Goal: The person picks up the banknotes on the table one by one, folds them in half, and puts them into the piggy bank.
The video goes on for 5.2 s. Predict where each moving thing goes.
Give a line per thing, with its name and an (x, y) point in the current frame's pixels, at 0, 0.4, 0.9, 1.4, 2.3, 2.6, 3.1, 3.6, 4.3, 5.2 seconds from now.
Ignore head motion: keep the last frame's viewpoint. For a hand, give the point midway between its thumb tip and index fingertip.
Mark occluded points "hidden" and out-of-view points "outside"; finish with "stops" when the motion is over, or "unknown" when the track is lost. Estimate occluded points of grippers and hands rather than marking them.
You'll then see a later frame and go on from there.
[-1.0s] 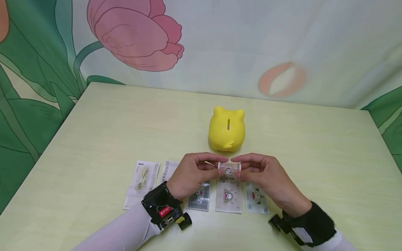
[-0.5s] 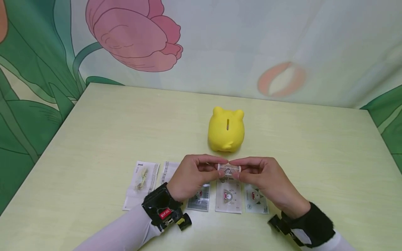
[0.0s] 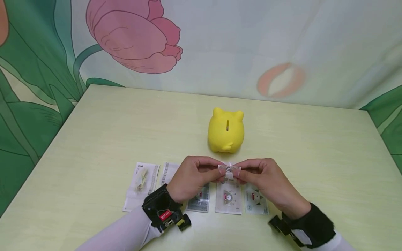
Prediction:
left hand: (219, 165) (219, 167) (221, 170) (223, 177) (222, 176) (221, 175) (216, 172) (222, 176) (219, 175) (216, 169)
right hand: (224, 166) (223, 168) (225, 170) (226, 171) (226, 176) (226, 176) (226, 174) (228, 175) (225, 173) (227, 168)

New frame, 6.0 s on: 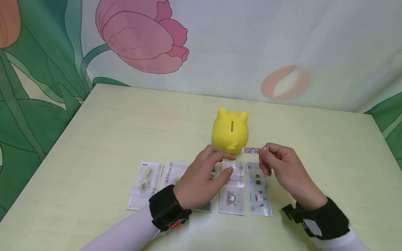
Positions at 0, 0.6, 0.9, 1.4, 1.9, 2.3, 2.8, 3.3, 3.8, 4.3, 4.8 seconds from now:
brownish-pink toy banknote: (251, 151) (253, 136) (247, 130) (239, 127) (234, 126) hidden hidden hidden hidden hidden hidden
left hand: (226, 161) (232, 149) (232, 149) unknown
right hand: (249, 153) (250, 140) (244, 134) (239, 130) (236, 127) (231, 129) (224, 125) (224, 125) (229, 123) (233, 130) (228, 149)

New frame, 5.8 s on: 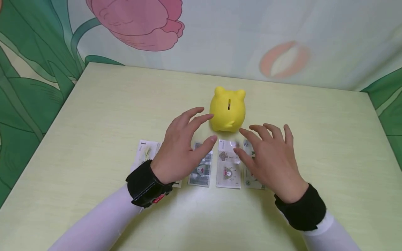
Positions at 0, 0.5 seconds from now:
left hand: (208, 128) (213, 141)
right hand: (231, 139) (243, 139)

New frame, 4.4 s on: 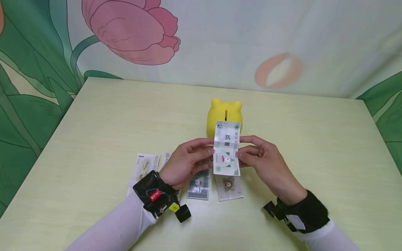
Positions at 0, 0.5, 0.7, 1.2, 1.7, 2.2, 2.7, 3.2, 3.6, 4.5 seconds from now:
pale green 20 toy banknote: (227, 149) (227, 148) (227, 148) (227, 158) (227, 159) (226, 157) (225, 155) (226, 152) (225, 152) (225, 156)

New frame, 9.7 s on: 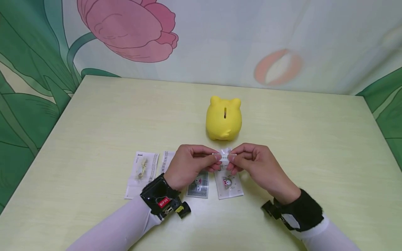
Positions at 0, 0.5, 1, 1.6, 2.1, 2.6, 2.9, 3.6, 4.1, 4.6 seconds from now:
pale green 20 toy banknote: (224, 157) (224, 156) (224, 154) (234, 147) (251, 124) (236, 114) (233, 113) (229, 110) (227, 110) (225, 109)
left hand: (214, 153) (214, 153) (213, 152) (211, 141) (224, 136) (225, 137) unknown
right hand: (221, 154) (222, 154) (223, 152) (231, 141) (244, 119) (232, 108) (229, 107) (223, 102) (220, 103) (215, 108)

